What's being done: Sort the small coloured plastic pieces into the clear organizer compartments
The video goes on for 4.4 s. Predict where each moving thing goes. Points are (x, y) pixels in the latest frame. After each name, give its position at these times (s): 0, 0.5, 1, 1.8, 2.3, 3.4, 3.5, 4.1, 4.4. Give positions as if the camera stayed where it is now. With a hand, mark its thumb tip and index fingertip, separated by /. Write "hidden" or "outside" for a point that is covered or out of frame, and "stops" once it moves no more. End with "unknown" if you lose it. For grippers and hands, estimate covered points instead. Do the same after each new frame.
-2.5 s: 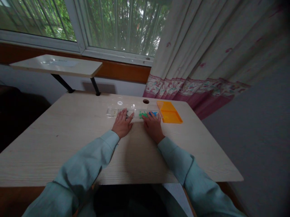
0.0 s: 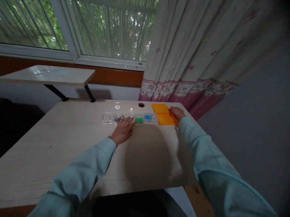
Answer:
orange plastic case: hidden (166, 114) (170, 119) stops
clear box of yellow pieces: (107, 118) (107, 118) (107, 118) (107, 118) hidden (118, 116) (116, 116) (119, 117) (125, 113)
clear box of brown pieces: (121, 119) (121, 119) (121, 119) (121, 119) (121, 119) (121, 119) (121, 119) (122, 120) (128, 116)
left hand: (131, 129)/(137, 122) (131, 129)/(137, 122) (131, 129)/(137, 122) (131, 129)/(136, 122) (118, 123)/(114, 110) (123, 123)/(119, 108) (120, 122)/(115, 107) (121, 124)/(118, 112) (127, 120)/(121, 109)

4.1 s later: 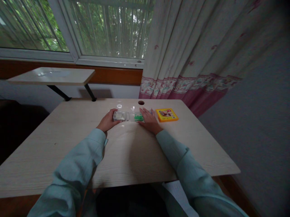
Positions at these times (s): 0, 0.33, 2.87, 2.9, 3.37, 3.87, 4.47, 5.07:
clear box of yellow pieces: (119, 115) (125, 111) (168, 109) (169, 110) (167, 110) (170, 106) (172, 105) (172, 105)
clear box of brown pieces: (122, 118) (127, 114) (170, 112) (170, 113) (167, 113) (169, 110) (171, 109) (171, 109)
clear box of green pieces: (139, 118) (139, 118) (170, 115) (170, 116) (167, 115) (168, 113) (171, 112) (171, 112)
left hand: (121, 121)/(118, 111) (127, 118)/(121, 107) (167, 118)/(164, 102) (168, 118)/(164, 102) unknown
right hand: (137, 121)/(139, 109) (139, 121)/(142, 108) (185, 112)/(177, 108) (185, 112)/(176, 108) (176, 112)/(178, 104) (176, 109)/(179, 102) (147, 125)/(150, 113) (137, 139)/(138, 126)

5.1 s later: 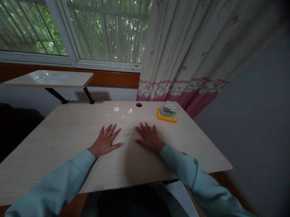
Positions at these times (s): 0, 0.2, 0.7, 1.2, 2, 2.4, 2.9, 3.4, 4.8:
clear box of yellow pieces: (169, 106) (169, 106) (169, 106) (169, 106) (125, 123) (124, 125) (125, 126) (125, 127) (129, 127)
left hand: (121, 144)/(121, 130) (121, 144)/(121, 130) (121, 144)/(121, 130) (114, 130)/(117, 127) (123, 124)/(124, 118) (124, 127)/(124, 124) (124, 126)/(125, 126) (124, 126)/(126, 126) (124, 127)/(125, 122)

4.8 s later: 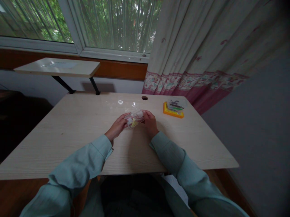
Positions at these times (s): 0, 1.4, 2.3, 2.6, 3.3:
clear box of yellow pieces: (134, 119) (132, 123) (130, 125) (131, 125) (102, 111)
left hand: (129, 119)/(131, 114) (131, 119)/(133, 121) (129, 120)/(129, 123) (130, 119)/(129, 124) (98, 105)/(97, 110)
right hand: (143, 112)/(141, 111) (140, 112)/(140, 121) (137, 114)/(137, 123) (138, 113)/(138, 122) (139, 113)/(135, 118)

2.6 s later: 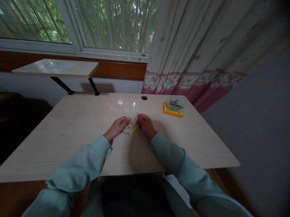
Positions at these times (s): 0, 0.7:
clear box of yellow pieces: (131, 125) (102, 112)
left hand: (130, 119)/(129, 124) (97, 106)/(96, 110)

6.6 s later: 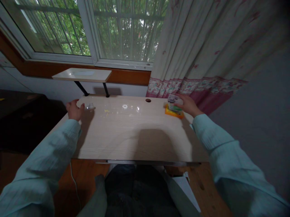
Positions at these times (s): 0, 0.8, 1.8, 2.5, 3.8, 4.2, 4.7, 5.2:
clear box of brown pieces: hidden (128, 123) (122, 125) (123, 127) (129, 127) (128, 128) (129, 130) (122, 126)
left hand: (85, 105)/(80, 101) (122, 131)/(122, 113) (125, 131)/(123, 114) (125, 130)/(124, 118) (125, 130)/(125, 118) (124, 135)/(124, 116) (124, 137)/(127, 121) (118, 131)/(119, 116)

